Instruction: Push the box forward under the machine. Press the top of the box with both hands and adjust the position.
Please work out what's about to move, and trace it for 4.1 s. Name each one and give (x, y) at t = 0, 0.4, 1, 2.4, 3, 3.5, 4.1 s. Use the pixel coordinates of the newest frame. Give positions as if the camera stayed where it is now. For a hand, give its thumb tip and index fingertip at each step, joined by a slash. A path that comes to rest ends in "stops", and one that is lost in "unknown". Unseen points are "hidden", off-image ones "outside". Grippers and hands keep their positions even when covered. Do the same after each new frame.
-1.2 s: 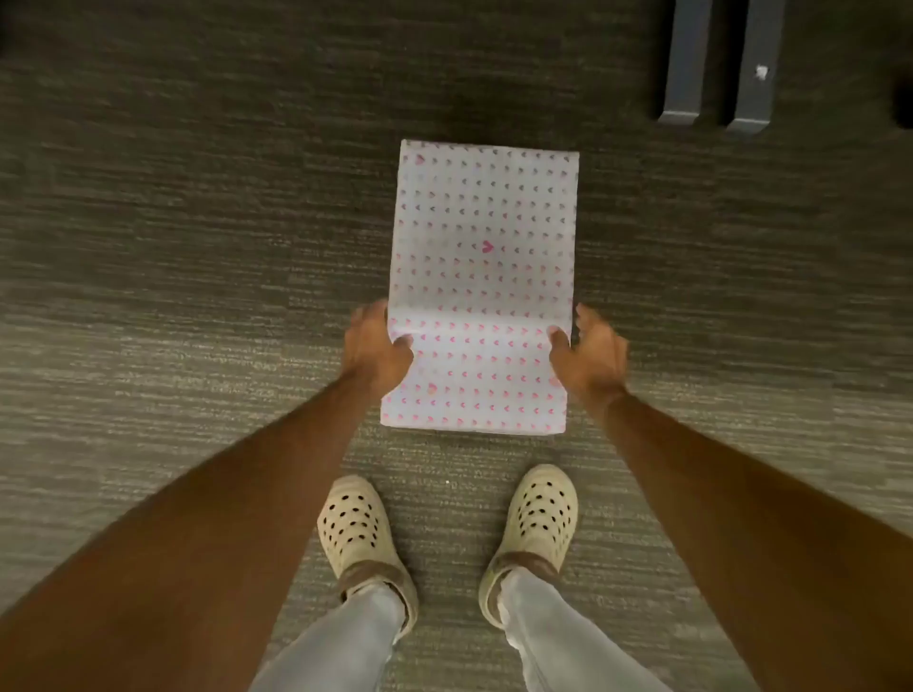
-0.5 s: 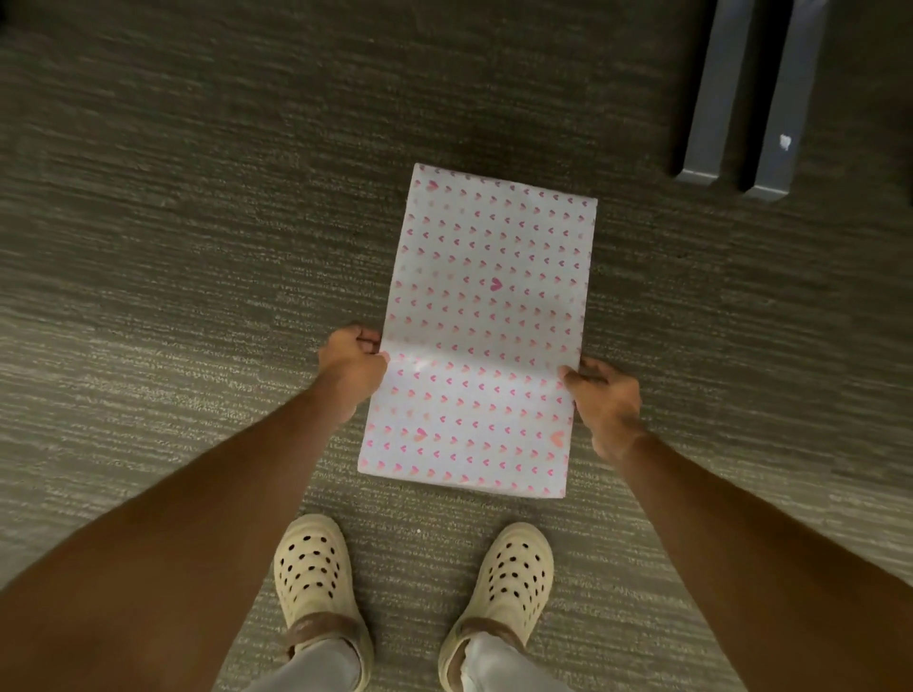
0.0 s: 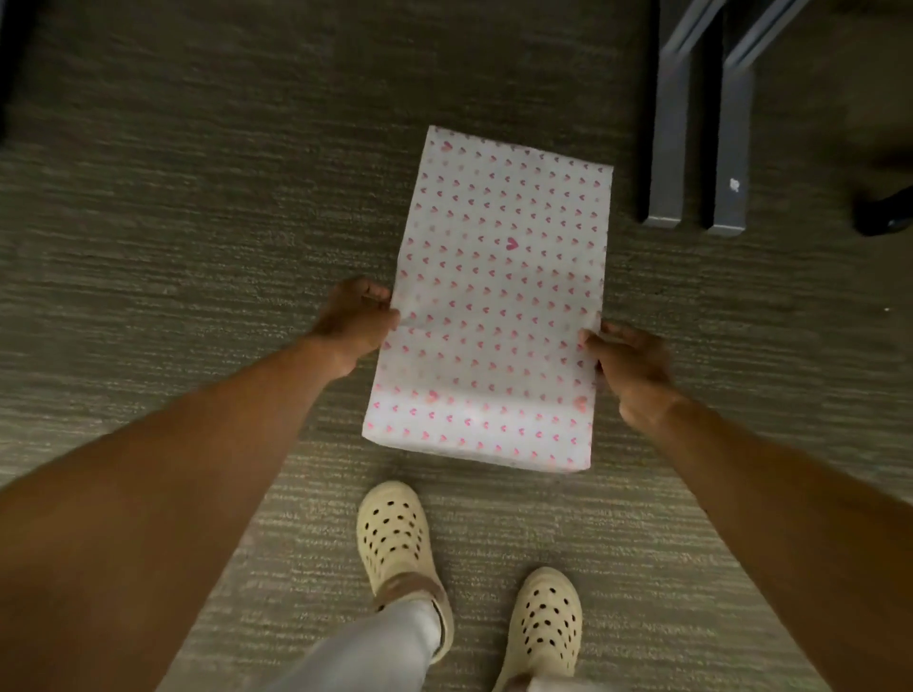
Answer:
white box with pink heart pattern: (496, 300) (507, 191) (533, 112) stops
left hand: (399, 311)/(397, 302) (415, 206)/(409, 194) (447, 116)/(447, 105) (497, 99)/(468, 26) (530, 69)/outside (529, 77)/outside (473, 106)/(447, 69)
right hand: (583, 329)/(586, 323) (585, 217)/(585, 217) (603, 111)/(615, 115) (577, 96)/(627, 51) (554, 64)/outside (563, 69)/outside (579, 118)/(616, 70)

